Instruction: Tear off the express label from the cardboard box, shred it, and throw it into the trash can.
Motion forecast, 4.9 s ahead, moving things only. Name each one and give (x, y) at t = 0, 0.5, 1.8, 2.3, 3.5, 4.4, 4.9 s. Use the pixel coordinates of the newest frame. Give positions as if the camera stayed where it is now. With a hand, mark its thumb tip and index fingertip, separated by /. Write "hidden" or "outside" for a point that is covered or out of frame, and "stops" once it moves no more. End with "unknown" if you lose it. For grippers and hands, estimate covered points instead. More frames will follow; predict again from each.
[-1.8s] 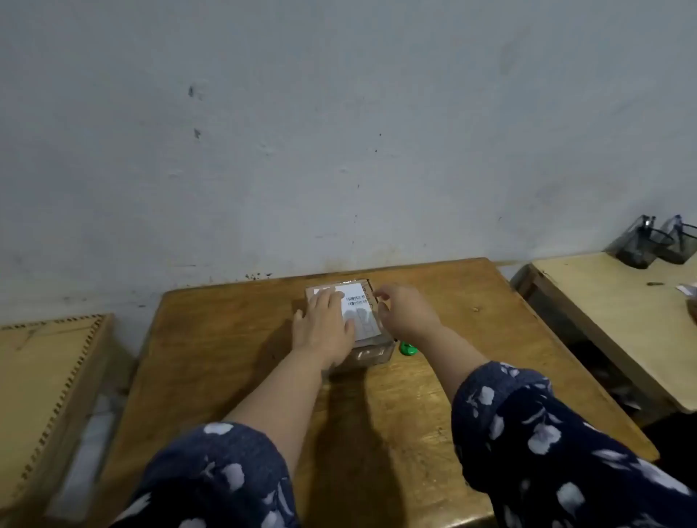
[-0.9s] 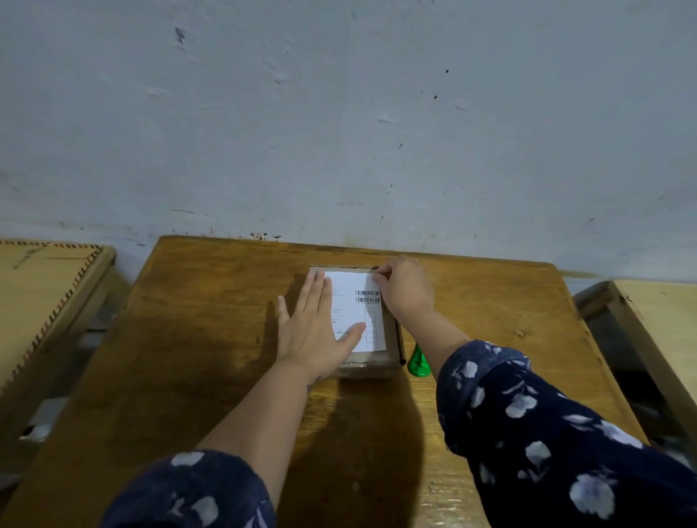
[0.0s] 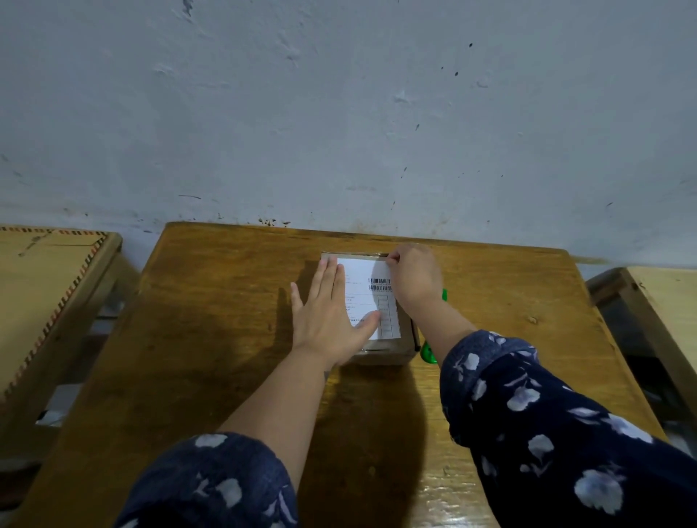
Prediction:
left hand: (378, 305)/(337, 258) (377, 305)/(337, 258) (378, 306)/(337, 258) (378, 308)/(322, 254) stops
right hand: (395, 253)/(393, 258) (396, 255)/(389, 263) (395, 258)/(393, 264) (388, 256)/(384, 257) (333, 251)/(333, 256) (349, 255)/(349, 259) (365, 260)/(360, 259)

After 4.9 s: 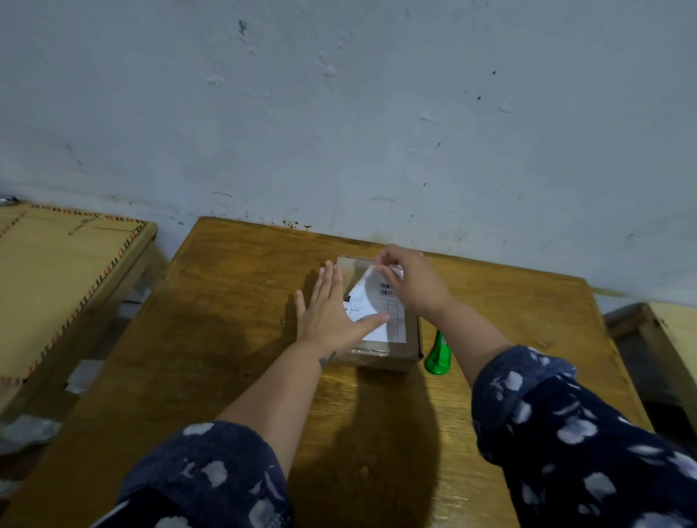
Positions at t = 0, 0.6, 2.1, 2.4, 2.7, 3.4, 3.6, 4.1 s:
white paper shipping label: (375, 304) (369, 300) (377, 299) (376, 300) (375, 299) (404, 298) (407, 308) (462, 428)
left hand: (389, 312)/(337, 259) (381, 330)/(342, 267) (386, 333)/(351, 268) (385, 333)/(350, 269) (386, 333)/(350, 268) (387, 307)/(365, 256) (383, 296)/(383, 282) (434, 387)/(439, 374)
right hand: (378, 266)/(373, 264) (385, 264)/(382, 263) (415, 293)/(413, 279) (404, 293)/(402, 293) (410, 283)/(404, 285) (446, 284)/(449, 286) (456, 294)/(452, 291) (496, 425)/(495, 417)

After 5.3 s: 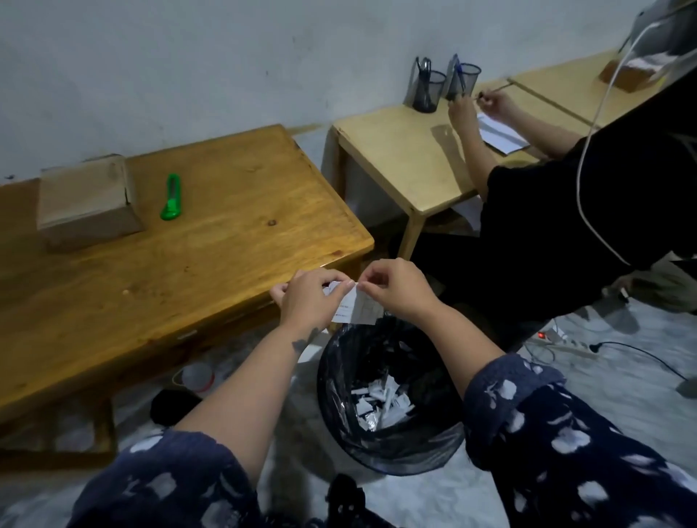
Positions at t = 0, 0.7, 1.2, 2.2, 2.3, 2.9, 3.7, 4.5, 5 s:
white paper shipping label: (355, 305) (427, 337) (412, 342) (404, 322) (405, 322) (400, 314) (403, 333) (434, 362) hidden
left hand: (353, 273)/(354, 285) (359, 296)/(362, 310) (422, 316)/(418, 326) (395, 309)/(394, 311) (396, 309)/(398, 311) (402, 302)/(404, 303) (408, 313)/(407, 324) (412, 340)/(419, 342) (386, 308)/(392, 310)
right hand: (354, 284)/(359, 290) (436, 314)/(437, 319) (425, 320)/(426, 325) (422, 313)/(415, 318) (422, 314)/(422, 310) (404, 311)/(402, 318) (413, 320)/(411, 326) (444, 341)/(435, 340) (404, 316)/(399, 315)

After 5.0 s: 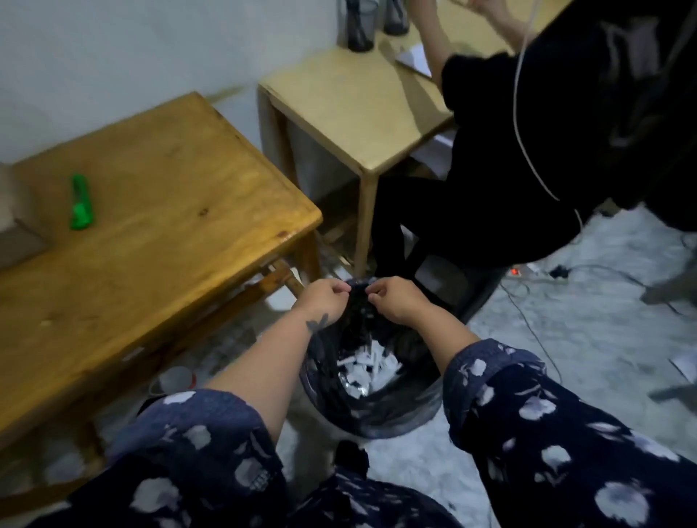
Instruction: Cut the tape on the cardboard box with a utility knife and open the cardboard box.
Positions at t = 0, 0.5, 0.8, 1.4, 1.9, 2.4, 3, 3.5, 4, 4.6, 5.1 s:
small brown cardboard box: (17, 218) (17, 218) (17, 218) (64, 240) (66, 243) (66, 242) (71, 238) (72, 236) (72, 238) (67, 239) (66, 242)
green utility knife: (81, 201) (81, 201) (81, 201) (85, 199) (30, 161) (15, 160) outside outside outside (7, 159) (15, 166)
left hand: (346, 288)/(353, 289) (141, 232)/(156, 230) outside/(15, 213) outside outside outside outside outside outside outside outside
right hand: (366, 293)/(362, 292) (175, 225)/(177, 227) (91, 213)/(98, 220) (77, 211)/(97, 194) (18, 169)/(21, 155) (12, 161)/(11, 153) outside outside outside (10, 136)/outside (18, 161)/(5, 156)

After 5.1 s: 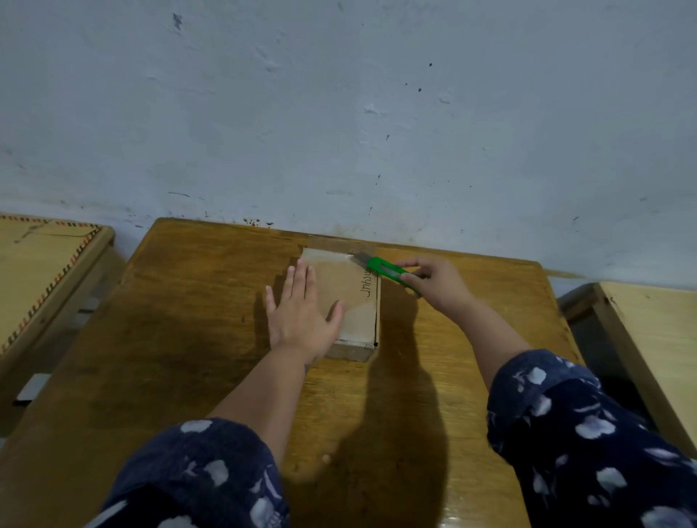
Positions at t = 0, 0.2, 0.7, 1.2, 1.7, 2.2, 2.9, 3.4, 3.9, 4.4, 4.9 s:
green utility knife: (389, 270) (379, 294) (341, 332) (330, 334) (338, 333) (328, 332) (349, 340) (364, 342) (394, 348) (407, 354) (435, 340)
left hand: (340, 295)/(308, 262) (340, 288)/(310, 263) (305, 344)/(303, 284) (304, 342)/(300, 281) (304, 341)/(301, 283) (305, 341)/(300, 282) (303, 341)/(301, 283) (318, 344)/(329, 288) (315, 343)/(327, 288) (340, 342)/(337, 287) (343, 341)/(337, 288)
right hand: (399, 274)/(392, 263) (385, 299)/(382, 283) (354, 334)/(342, 311) (347, 331)/(332, 311) (361, 338)/(348, 323) (347, 335)/(333, 319) (374, 342)/(360, 333) (389, 349)/(374, 338) (417, 354)/(400, 344) (426, 359)/(410, 349) (444, 354)/(439, 329)

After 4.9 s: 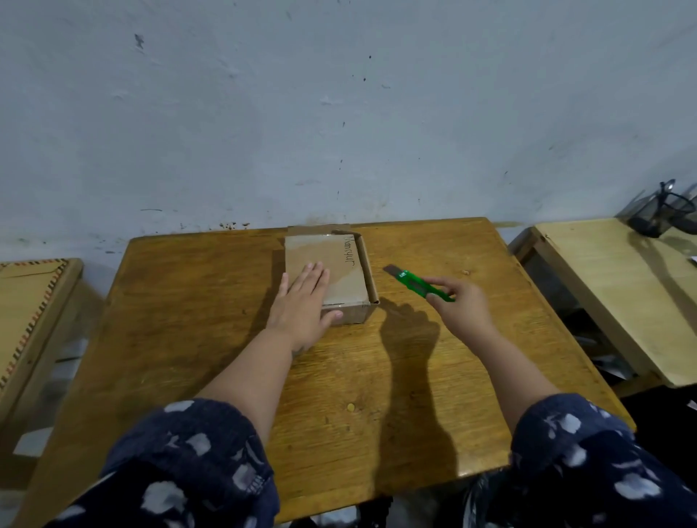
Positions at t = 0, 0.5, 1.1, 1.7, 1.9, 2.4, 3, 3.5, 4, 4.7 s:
small brown cardboard box: (329, 277) (330, 273) (329, 276) (308, 282) (302, 284) (310, 285) (308, 283) (323, 292) (326, 327) (329, 352)
green utility knife: (419, 285) (428, 275) (423, 263) (431, 282) stops
left hand: (342, 306)/(326, 263) (349, 283)/(330, 252) (345, 284)/(331, 257) (318, 292)/(306, 262) (312, 294)/(298, 264) (311, 295)/(299, 265) (309, 293)/(297, 265) (300, 285)/(300, 263) (287, 331)/(256, 299) (286, 376)/(263, 322)
right hand: (429, 295)/(421, 276) (427, 286)/(439, 273) (411, 269)/(419, 257) (358, 291)/(365, 285) (333, 288)/(351, 270) (385, 287)/(384, 270) (350, 245)/(344, 234) (383, 264)/(377, 255) (405, 339)/(403, 324) (379, 347)/(369, 328)

